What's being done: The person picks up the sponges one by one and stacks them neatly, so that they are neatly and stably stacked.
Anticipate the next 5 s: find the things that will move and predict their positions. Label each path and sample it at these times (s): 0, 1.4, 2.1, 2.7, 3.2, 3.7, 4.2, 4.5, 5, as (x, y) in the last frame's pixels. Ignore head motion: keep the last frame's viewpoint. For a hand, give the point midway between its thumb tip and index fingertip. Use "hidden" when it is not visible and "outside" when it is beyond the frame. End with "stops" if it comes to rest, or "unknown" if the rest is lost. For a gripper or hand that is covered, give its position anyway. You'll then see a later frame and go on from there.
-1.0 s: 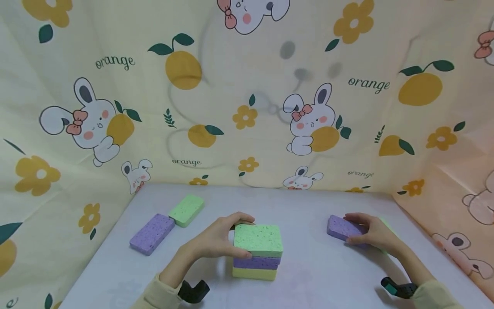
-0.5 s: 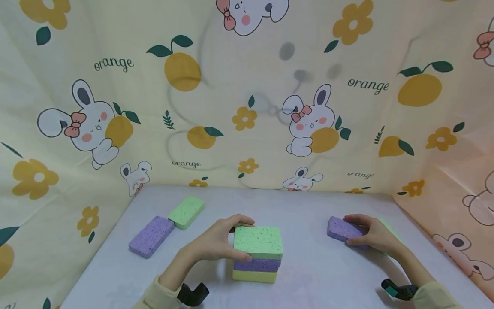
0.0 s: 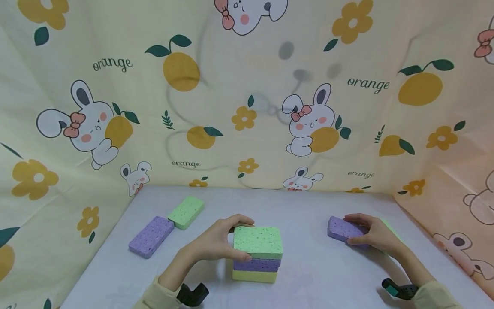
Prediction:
purple sponge: (345, 230) (346, 231) (339, 231) (326, 234) (318, 233) (304, 222) (267, 232) (259, 233) (258, 236)
right hand: (351, 227) (351, 227) (345, 227) (331, 231) (323, 228) (309, 218) (273, 229) (265, 233) (263, 234)

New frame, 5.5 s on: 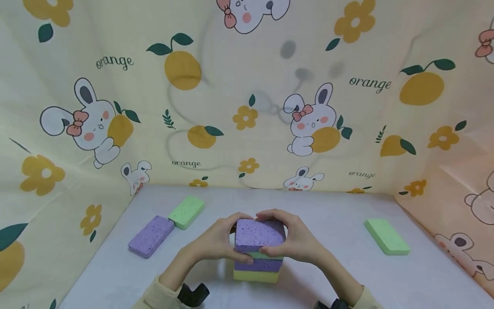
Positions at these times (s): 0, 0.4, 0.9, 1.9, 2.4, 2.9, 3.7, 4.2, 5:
left hand: (260, 241) (261, 241) (261, 241) (221, 239) (159, 232) (156, 236) (155, 239) (155, 239) (157, 243)

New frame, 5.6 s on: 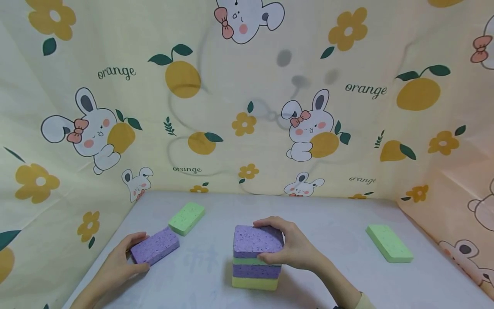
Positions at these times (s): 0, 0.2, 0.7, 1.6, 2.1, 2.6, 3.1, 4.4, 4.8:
purple sponge: (155, 247) (156, 247) (160, 246) (166, 247) (173, 244) (223, 232) (257, 230) stops
left hand: (157, 248) (157, 247) (160, 246) (165, 246) (170, 245) (215, 235) (250, 229) stops
right hand: (263, 241) (263, 241) (263, 241) (263, 240) (263, 241) (264, 241) (266, 233) (272, 238) (274, 238)

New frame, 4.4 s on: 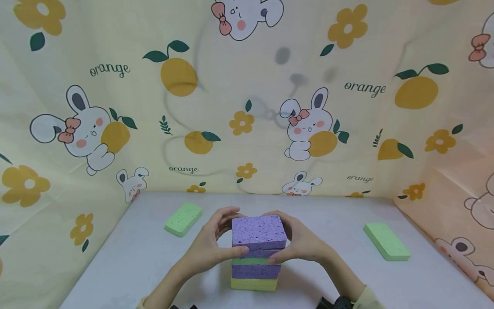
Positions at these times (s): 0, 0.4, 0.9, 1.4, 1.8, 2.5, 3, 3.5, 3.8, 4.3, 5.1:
right hand: (272, 239) (274, 239) (278, 236) (319, 222) (363, 225) (391, 232) (391, 233) (388, 235) (389, 235) (390, 235) (394, 234)

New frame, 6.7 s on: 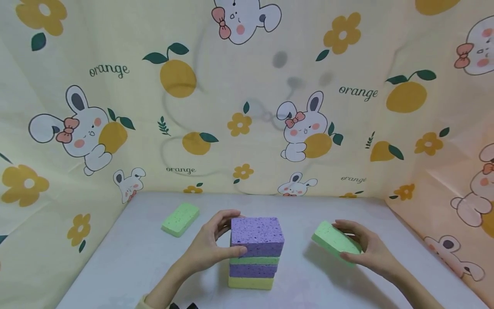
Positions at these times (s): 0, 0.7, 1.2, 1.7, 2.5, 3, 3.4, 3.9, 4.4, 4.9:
green sponge: (337, 243) (310, 229) (283, 217) (261, 219) (255, 223) (258, 224) stops
left hand: (249, 230) (250, 230) (249, 230) (249, 230) (249, 230) (249, 231) (220, 217) (184, 205) (183, 213) (183, 217)
right hand: (344, 237) (320, 223) (294, 213) (271, 216) (265, 219) (271, 222) stops

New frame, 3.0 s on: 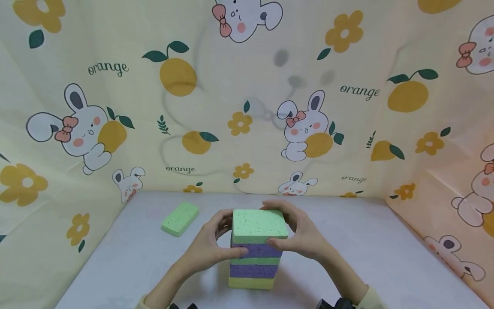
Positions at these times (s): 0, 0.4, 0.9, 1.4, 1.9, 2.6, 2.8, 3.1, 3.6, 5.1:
green sponge: (180, 219) (180, 219) (180, 219) (180, 219) (183, 217) (184, 217) (185, 217) (191, 210) (203, 192) (286, 220)
left hand: (249, 231) (220, 217) (184, 205) (183, 213) (182, 217) (182, 219) (183, 217) (185, 210) (192, 195) (242, 213)

